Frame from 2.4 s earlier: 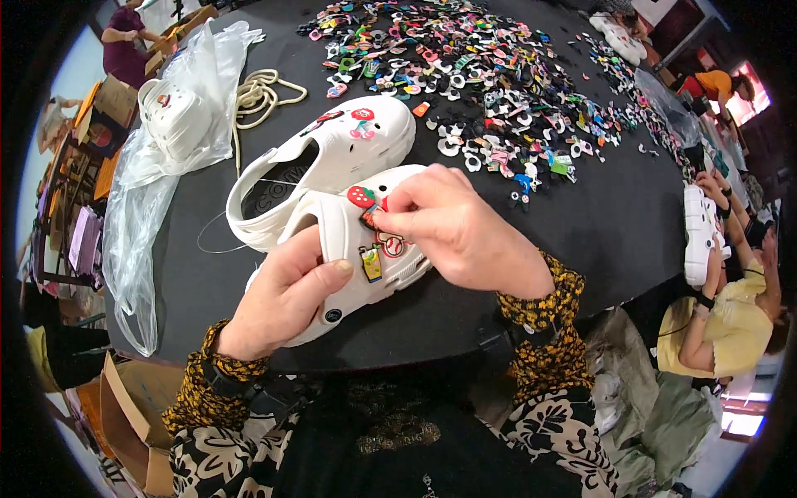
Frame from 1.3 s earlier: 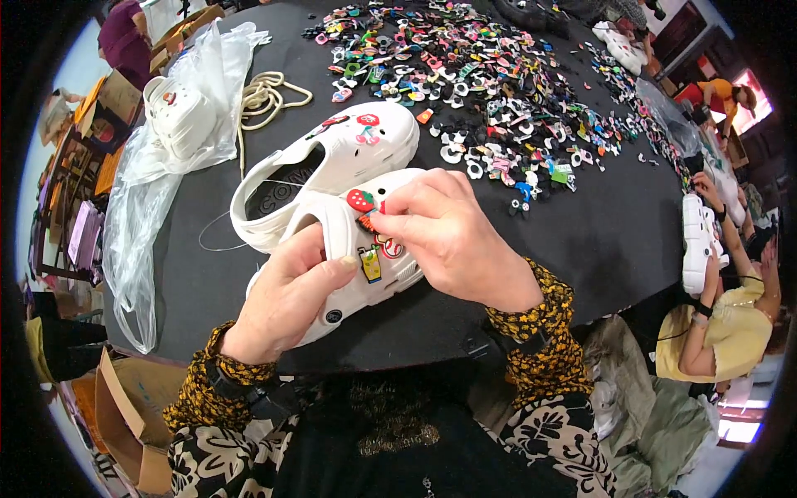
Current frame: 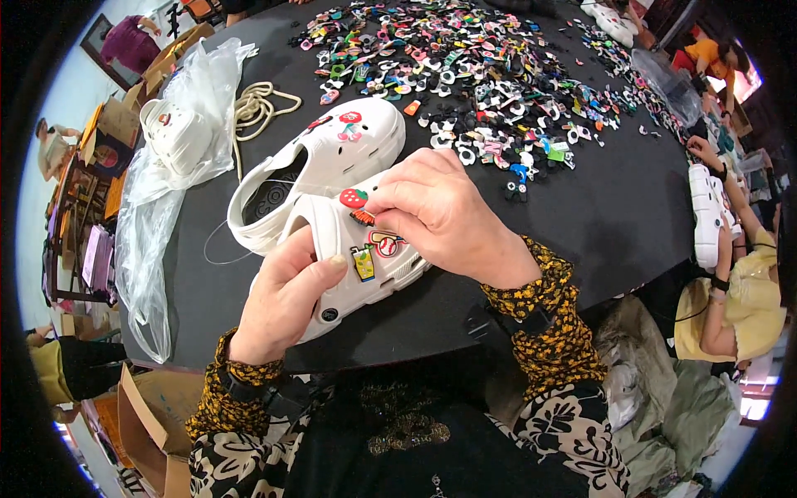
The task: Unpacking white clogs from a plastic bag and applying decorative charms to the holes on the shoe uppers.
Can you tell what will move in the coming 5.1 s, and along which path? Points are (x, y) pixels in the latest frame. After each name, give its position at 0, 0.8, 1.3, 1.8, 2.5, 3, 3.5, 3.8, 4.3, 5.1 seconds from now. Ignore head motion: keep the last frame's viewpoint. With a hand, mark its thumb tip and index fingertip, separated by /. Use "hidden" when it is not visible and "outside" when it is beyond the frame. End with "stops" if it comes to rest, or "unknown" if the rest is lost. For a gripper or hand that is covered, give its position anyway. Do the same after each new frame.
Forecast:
white clog with strawberry and baseball charms: (341, 258) (346, 252) (345, 257) (343, 265) (356, 259) stops
orange and blue charm: (364, 218) (366, 224) (368, 224) (369, 236) (384, 229) stops
small dark charm: hidden hidden hidden hidden hidden hidden hidden (484, 98) (460, 98) (462, 111)
left hand: (342, 260)/(357, 230) (337, 265)/(349, 247) (343, 267)/(358, 240) (340, 288)/(353, 246) (354, 276)/(363, 244) (267, 186)/(270, 166) (291, 207)/(302, 187) (292, 217)/(305, 192) (294, 218)/(306, 191) (287, 217)/(301, 193)
right hand: (383, 218)/(381, 211) (397, 237)/(368, 229) (412, 211)/(381, 218) (414, 204)/(389, 208) (419, 191)/(400, 199) (497, 78)/(487, 67) (470, 110)/(468, 104) (487, 93)/(479, 90) (468, 102)/(452, 88) (465, 110)/(456, 99)

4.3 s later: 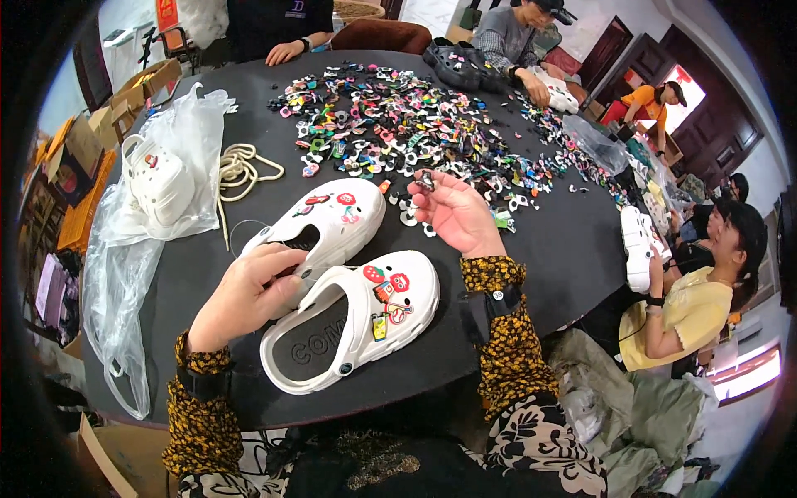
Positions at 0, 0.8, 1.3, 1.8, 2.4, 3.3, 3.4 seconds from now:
white clog with cherry and red car charms: (314, 235) (316, 236) (324, 240) (315, 233) (299, 226) (303, 211) (303, 210)
small dark charm: (426, 182) (426, 192) (416, 196) (412, 200) (401, 206) (411, 198) (411, 198)
left hand: (294, 283)/(302, 258) (288, 281)/(298, 260) (296, 287)/(309, 270) (290, 291)/(307, 276) (302, 277)/(301, 268) (310, 253)/(298, 250) (310, 253)/(298, 250)
right hand: (433, 185)/(420, 173) (429, 192)/(421, 181) (421, 195)/(410, 186) (420, 196)/(411, 191) (408, 205)/(399, 197) (420, 197)/(417, 184) (420, 197)/(416, 185)

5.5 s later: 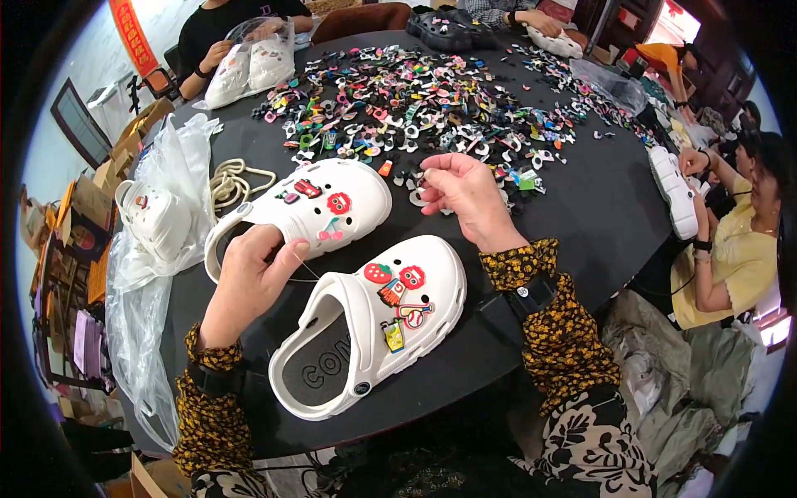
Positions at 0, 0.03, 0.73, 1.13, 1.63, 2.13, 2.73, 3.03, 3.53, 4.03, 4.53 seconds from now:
small dark charm: (422, 177) (423, 176) (418, 174) (415, 174) (409, 173) (450, 160) hidden hidden hidden hidden hidden
right hand: (427, 170)/(422, 167) (428, 169)/(422, 166) (426, 170)/(419, 166) (421, 173)/(416, 167) (418, 174)/(416, 166) (455, 149)/(453, 141) (438, 184)/(424, 172) (439, 171)/(432, 165) (428, 188)/(429, 184) (439, 170)/(438, 168) (442, 157)/(442, 156)

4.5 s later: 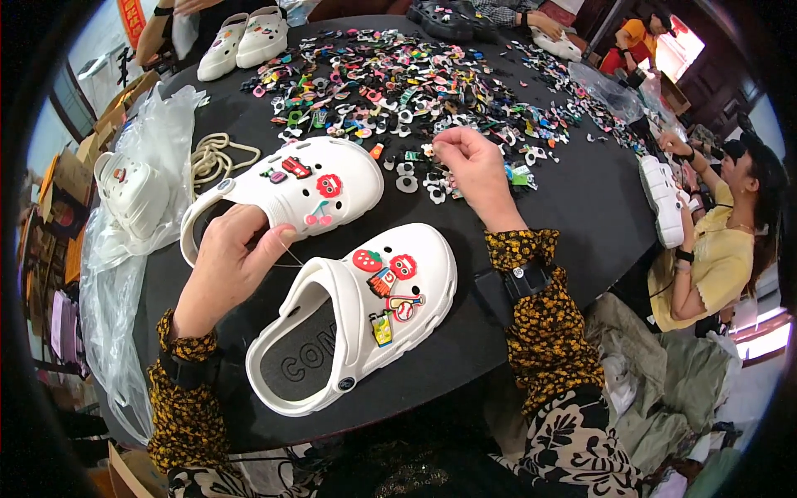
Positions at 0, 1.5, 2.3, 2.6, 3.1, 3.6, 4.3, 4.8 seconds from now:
round multicolored charm: (406, 184) (406, 184) (406, 184) (406, 184) (400, 185) (423, 154) hidden hidden
right hand: (436, 144)/(435, 144) (445, 178)/(439, 187) (429, 166)/(425, 161) (428, 170)/(424, 164) (407, 185)/(403, 177) (433, 150)/(419, 144) (432, 155)/(426, 152) (439, 164)/(437, 156)

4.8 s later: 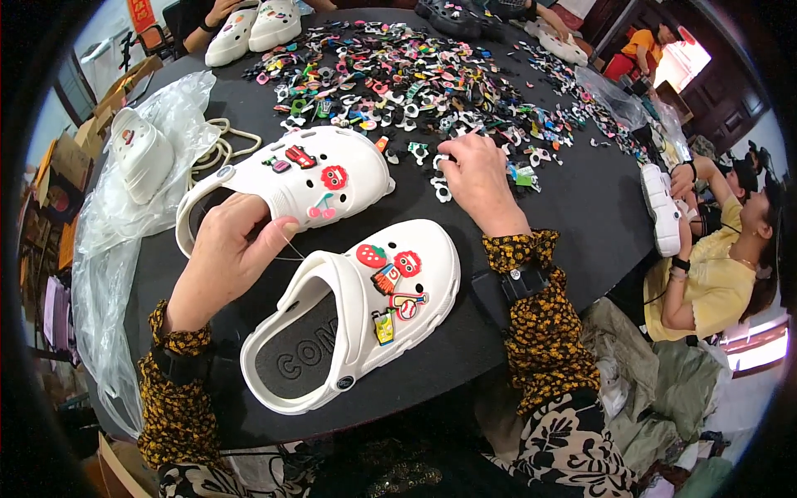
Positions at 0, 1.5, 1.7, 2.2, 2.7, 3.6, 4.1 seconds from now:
white clog with cherry and red car charms: (283, 188) (281, 188) (281, 188) (280, 187) (273, 193) (270, 193) (266, 194)
yellow charm with white border: hidden (454, 142) (449, 141) (431, 149) (341, 174) (337, 167) (321, 172)
left hand: (291, 223)/(281, 214) (293, 227)/(262, 231) (294, 226)/(265, 230) (294, 222)/(277, 223) (297, 227)/(278, 228) (307, 216)/(285, 216) (304, 214)/(284, 218)
right hand: (443, 160)/(441, 152) (468, 142)/(450, 130) (466, 141)/(444, 130) (443, 152)/(426, 131) (350, 164)/(331, 156) (348, 168)/(338, 159) (338, 175)/(334, 171)

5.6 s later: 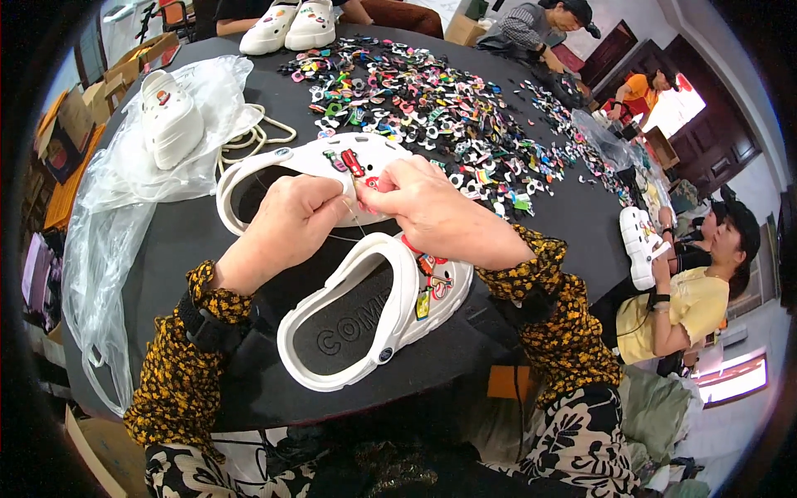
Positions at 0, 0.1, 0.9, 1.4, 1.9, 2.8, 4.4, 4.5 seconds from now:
white clog with strawberry and baseball charms: (381, 306) (381, 306) (381, 306) (380, 288) (384, 286) (431, 311) (481, 275) (479, 275)
white clog with cherry and red car charms: (316, 182) (318, 180) (327, 178) (332, 175) (331, 178) (351, 214) (399, 270) (398, 272)
orange and blue charm: (426, 264) (426, 264) (426, 264) (421, 259) (427, 259) (464, 269) hidden hidden
yellow charm with white border: (352, 188) (352, 188) (359, 174) (361, 154) (363, 149) (379, 155) (425, 212) (423, 212)
left hand: (343, 205)/(326, 212) (342, 203)/(326, 211) (334, 216)/(318, 208) (309, 200)/(319, 162) (248, 149)/(252, 124) (301, 222)/(319, 186) (362, 245)/(370, 242) (361, 242)/(368, 241)
right hand: (394, 210)/(363, 198) (397, 208)/(364, 195) (463, 261)/(447, 237) (341, 383)/(315, 353) (343, 380)/(331, 357) (462, 362)/(472, 321) (428, 285)/(443, 271) (430, 279)/(448, 272)

